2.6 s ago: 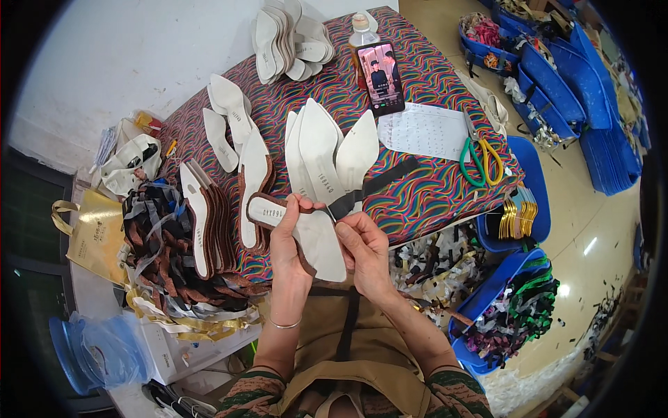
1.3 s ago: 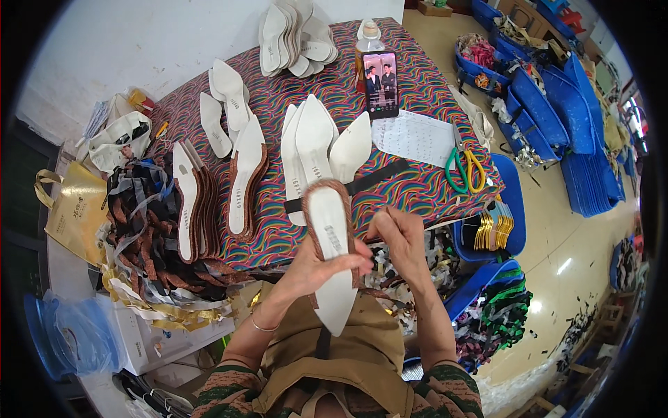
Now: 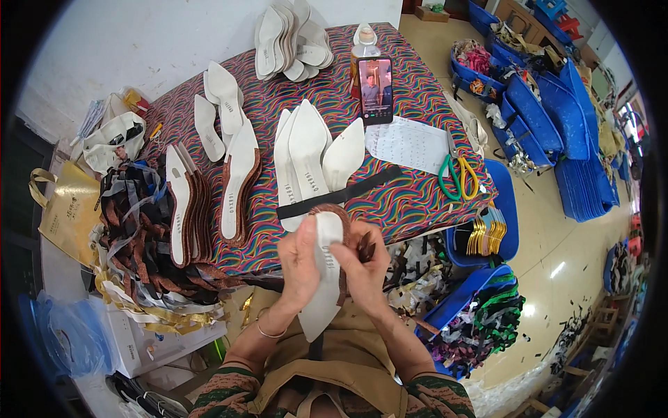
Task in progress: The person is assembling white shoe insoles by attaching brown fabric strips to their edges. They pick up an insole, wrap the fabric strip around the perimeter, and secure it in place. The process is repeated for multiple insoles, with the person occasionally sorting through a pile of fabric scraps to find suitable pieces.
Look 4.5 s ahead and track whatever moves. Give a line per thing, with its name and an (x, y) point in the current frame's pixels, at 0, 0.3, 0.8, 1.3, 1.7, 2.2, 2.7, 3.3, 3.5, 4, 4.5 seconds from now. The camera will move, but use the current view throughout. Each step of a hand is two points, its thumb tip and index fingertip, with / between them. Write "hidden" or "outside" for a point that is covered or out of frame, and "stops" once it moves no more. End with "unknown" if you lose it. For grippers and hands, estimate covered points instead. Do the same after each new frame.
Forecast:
white insole with brown edging: (326, 266) (316, 250) (320, 246) (319, 260) (312, 288) (225, 172) (234, 177) stops
short black fabric strip: (340, 194) (340, 194) (340, 194) (340, 194) (340, 194) (330, 197) (339, 204) (357, 299) hidden hidden hidden
long brown strip with black backing: hidden hidden hidden hidden hidden (280, 288) (280, 288) (290, 284) (284, 283) (264, 316) (243, 311)
small metal thread snips: (365, 246) (358, 267) hidden hidden hidden hidden hidden hidden hidden hidden hidden
left hand: (306, 220)/(329, 236) (282, 194)/(316, 213) (270, 188)/(340, 188) (277, 192)/(325, 198) (289, 265)/(306, 266) (222, 237)/(218, 215) (269, 252)/(272, 244) (255, 282)/(258, 287) (250, 280)/(256, 282) (227, 294)/(241, 294) (160, 250)/(156, 244)
right hand: (331, 246)/(348, 230) (325, 273)/(339, 256) (339, 279)/(356, 287) (345, 300)/(367, 299) (353, 322)/(371, 312) (357, 204)/(352, 191) (363, 214)/(367, 208) (372, 282)/(373, 266) (310, 293)/(309, 285) (336, 365)/(331, 356) (320, 396)/(320, 386)

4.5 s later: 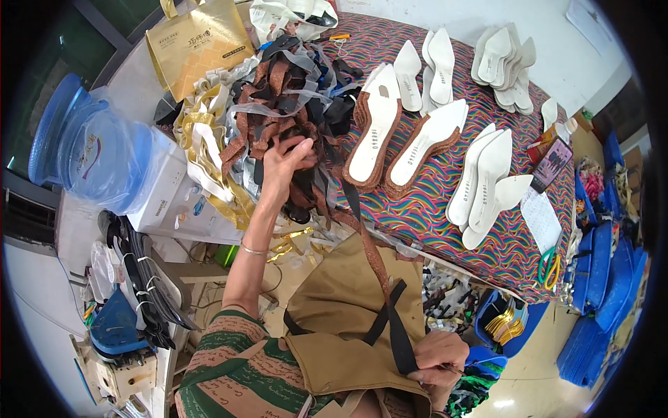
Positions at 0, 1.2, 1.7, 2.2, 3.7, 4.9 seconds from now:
long brown strip with black backing: (376, 261) (415, 192) (418, 180) (349, 207) (315, 106) (301, 128)
left hand: (310, 142)/(294, 132) (316, 122)/(326, 79) (263, 105)/(274, 88) (279, 105)/(282, 86) (260, 85)/(257, 87) (277, 73)/(286, 70)
right hand: (405, 377)/(414, 368) (526, 370)/(519, 374) (571, 337)/(566, 329) (424, 326)/(428, 321) (325, 114)/(327, 114) (322, 182)/(317, 158)

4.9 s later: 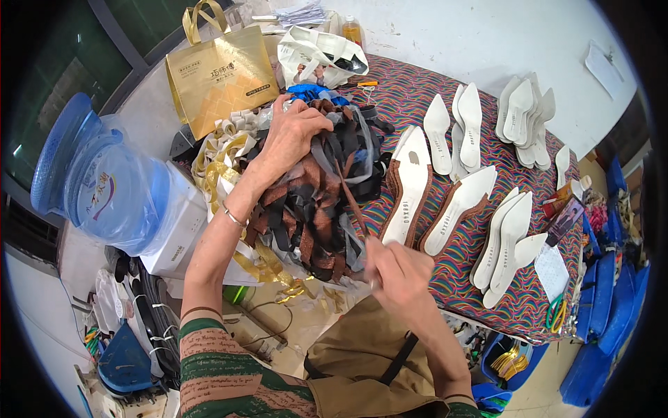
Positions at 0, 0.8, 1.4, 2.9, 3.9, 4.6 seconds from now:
long brown strip with black backing: (357, 211) (420, 190) (423, 206) (385, 172) (375, 274) (439, 297)
tangled bunch of brown and black strips: (318, 183) (324, 187) (330, 184) (330, 184) (325, 188) (335, 192)
left hand: (316, 128)/(327, 127) (347, 200)/(350, 190) (329, 204)/(337, 199) (331, 219)/(322, 213) (320, 212)/(326, 204) (308, 185)/(315, 180)
right hand: (371, 263)/(372, 243) (445, 187)/(446, 184) (460, 201)/(459, 200) (408, 164)/(412, 168) (396, 295)/(397, 288) (537, 380)/(543, 374)

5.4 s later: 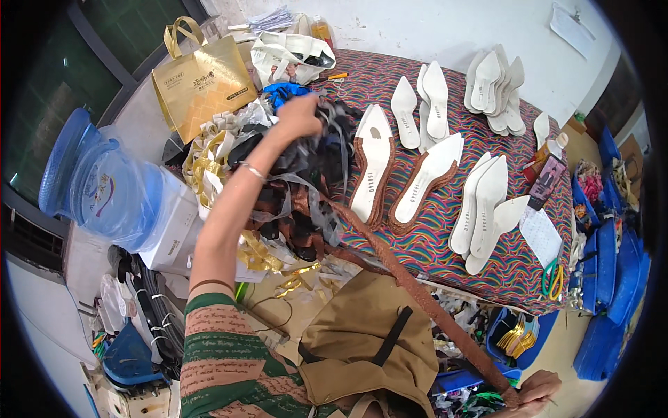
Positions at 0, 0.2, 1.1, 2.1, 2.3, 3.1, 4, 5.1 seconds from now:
long brown strip with black backing: (417, 291) (416, 236) (294, 262) (258, 140) (266, 130) (240, 153) (298, 114) (305, 139)
small metal thread snips: hidden hidden hidden (292, 139) (306, 127) (332, 127) (327, 118) (342, 142)
tangled bunch of brown and black strips: (303, 172) (261, 131) (254, 129) (247, 181) (248, 174) (246, 162) (272, 167) (287, 169)
left hand: (319, 128)/(315, 101) (207, 56)/(190, 46) (195, 87)/(211, 77) (239, 134)/(246, 127) (235, 127)/(241, 119) (229, 152)/(231, 166) (279, 141)/(273, 132) (278, 107)/(273, 109)
right hand: (528, 387)/(524, 386) (531, 358)/(527, 358) (301, 227)/(297, 209) (270, 144)/(270, 150) (285, 133)/(283, 141) (315, 128)/(320, 111) (311, 131)/(320, 137) (321, 155)/(331, 162)

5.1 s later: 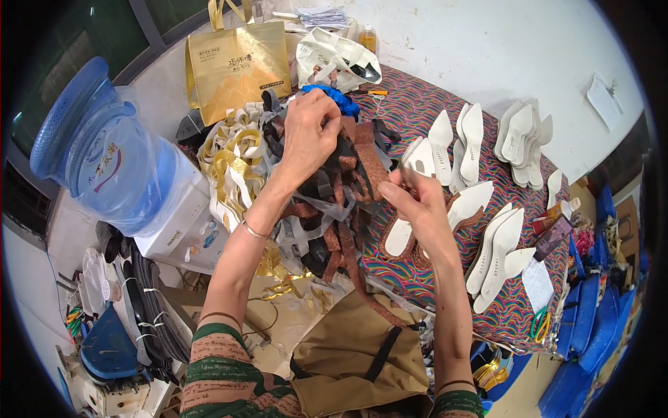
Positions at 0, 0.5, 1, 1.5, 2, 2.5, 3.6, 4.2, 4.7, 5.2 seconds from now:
long brown strip with black backing: (369, 165) (417, 170) (424, 160) (355, 166) (361, 148) (366, 150) (338, 201) (416, 274) (451, 307) (484, 309)
small metal thread snips: (407, 178) (472, 179) (493, 166) (448, 157) (403, 150) (423, 154) hidden (436, 316) (438, 363) (495, 333)
tangled bunch of brown and black strips: (334, 188) (336, 186) (336, 173) (336, 179) (331, 178) (332, 182) (337, 180) stops
left hand: (335, 117)/(330, 118) (322, 124)/(315, 128) (351, 176)/(353, 179) (325, 189)/(334, 188) (331, 188)/(330, 171) (330, 156)/(333, 160) (314, 204)/(329, 202) (391, 271)/(397, 276) (459, 289)/(464, 288) (487, 307)/(487, 307)
right hand: (383, 187)/(388, 194) (447, 179)/(448, 179) (466, 158)/(459, 161) (379, 152)/(382, 161) (377, 159)/(373, 147) (392, 158)/(390, 142) (357, 225)/(363, 199) (440, 283)/(447, 267) (449, 334)/(457, 329) (475, 333)/(485, 313)

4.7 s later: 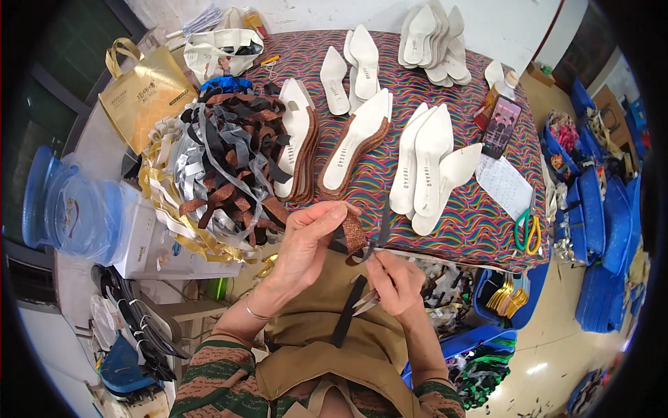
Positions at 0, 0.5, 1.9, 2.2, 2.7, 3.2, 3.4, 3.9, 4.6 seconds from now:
long brown strip with black backing: (355, 234) (411, 227) (423, 231) (424, 240) (418, 249) (414, 247) (426, 238) (482, 238) (397, 271)
small metal thread snips: (365, 303) (443, 254) (469, 221) (494, 234) (498, 244) (584, 296) hidden hidden hidden
translucent plastic strip: hidden (259, 165) (259, 165) (259, 165) (259, 165) (209, 157) (222, 153) (262, 180) (197, 176)
left hand: (339, 209)/(354, 208) (401, 224)/(408, 224) (414, 239)/(419, 243) (393, 269)/(403, 245) (346, 274)/(353, 281) (293, 229)/(296, 218) (290, 204)/(298, 189) (231, 179)/(236, 179) (143, 165)/(141, 161)
right hand: (374, 267)/(371, 258) (410, 260)/(416, 232) (447, 212)/(433, 214) (480, 213)/(472, 213) (475, 224)/(472, 222) (584, 283)/(582, 268) (611, 288)/(610, 272) (617, 287)/(617, 279) (537, 369)/(537, 372)

